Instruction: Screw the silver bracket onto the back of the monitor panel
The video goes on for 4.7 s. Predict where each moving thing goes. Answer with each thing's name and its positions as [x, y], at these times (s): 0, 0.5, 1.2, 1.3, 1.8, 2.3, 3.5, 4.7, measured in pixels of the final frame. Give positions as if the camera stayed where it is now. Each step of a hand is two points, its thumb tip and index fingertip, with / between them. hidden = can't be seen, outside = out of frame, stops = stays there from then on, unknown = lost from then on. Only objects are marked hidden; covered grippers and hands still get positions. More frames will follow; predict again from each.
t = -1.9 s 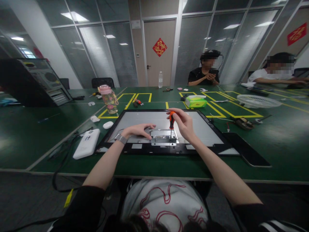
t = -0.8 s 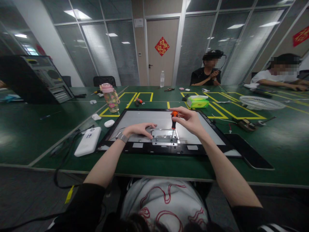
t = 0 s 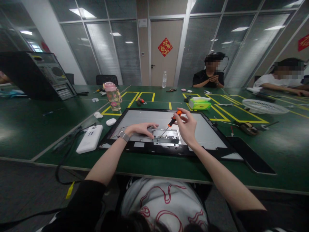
orange and black screwdriver: [171, 123] [167, 125] [166, 125] [166, 126] [165, 125] [166, 124] [167, 124] [164, 125]
right hand: [175, 115]/[176, 109] [170, 119]/[171, 112] [173, 116]/[170, 112] [171, 117]/[170, 113] [169, 120]/[167, 112] [170, 118]/[168, 110] [173, 116]/[169, 110] [170, 118]/[165, 112]

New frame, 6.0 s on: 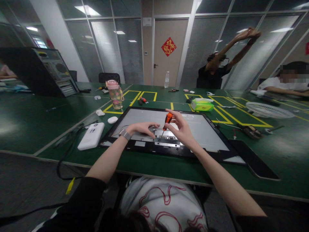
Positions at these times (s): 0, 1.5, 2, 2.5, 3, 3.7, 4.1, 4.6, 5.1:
orange and black screwdriver: [166, 125] [204, 139] [198, 130] stops
silver metal bracket: [168, 139] [167, 138] [166, 137] [167, 132] [166, 132] [167, 137] stops
left hand: [155, 139]/[160, 129] [154, 139]/[159, 130] [154, 140]/[158, 129] [155, 133]/[159, 123] [155, 134]/[159, 124] [155, 139]/[158, 128] [155, 140]/[158, 129] [159, 141]/[161, 144] [158, 141]/[158, 142]
right hand: [167, 124]/[166, 110] [205, 143]/[207, 147] [178, 144]/[176, 134] [179, 135]/[180, 128] [177, 137]/[178, 130] [179, 141]/[181, 133] [180, 142]/[179, 135] stops

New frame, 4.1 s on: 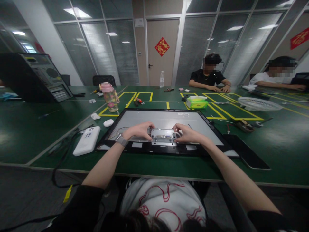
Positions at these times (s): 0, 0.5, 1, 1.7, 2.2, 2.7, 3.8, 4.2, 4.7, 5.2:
orange and black screwdriver: [192, 128] [192, 128] [192, 128] [192, 128] [192, 128] [192, 128] [192, 128] [198, 138] [174, 116] [167, 118]
silver metal bracket: [164, 137] [165, 138] [165, 137] [165, 137] [165, 137] [165, 137] [172, 138] [171, 139] [167, 138] [163, 137]
left hand: [151, 141]/[155, 129] [156, 141]/[158, 144] [154, 141]/[155, 142] [154, 140]/[154, 141] [154, 140]/[154, 141] [154, 140]/[153, 142] [170, 141]/[168, 142] [174, 135]/[174, 134] [174, 120]/[176, 116] [168, 117]/[164, 108]
right hand: [176, 141]/[175, 133] [176, 141]/[174, 133] [176, 141]/[174, 134] [175, 141]/[174, 133] [175, 141]/[177, 133] [175, 141]/[175, 133] [184, 123]/[184, 122] [189, 133]/[195, 135] [179, 120]/[178, 123] [173, 142]/[170, 129]

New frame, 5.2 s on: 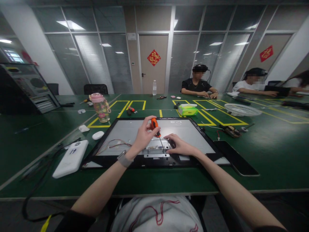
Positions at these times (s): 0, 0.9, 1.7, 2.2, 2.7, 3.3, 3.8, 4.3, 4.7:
orange and black screwdriver: [157, 131] [165, 131] [160, 134] [161, 135] stops
left hand: [160, 128]/[156, 118] [167, 134]/[169, 123] [160, 122]/[164, 121] [160, 125]/[164, 124] [159, 124]/[161, 123] [161, 124]/[165, 121] [162, 125]/[165, 122] [159, 125]/[161, 122] [160, 125]/[162, 121]

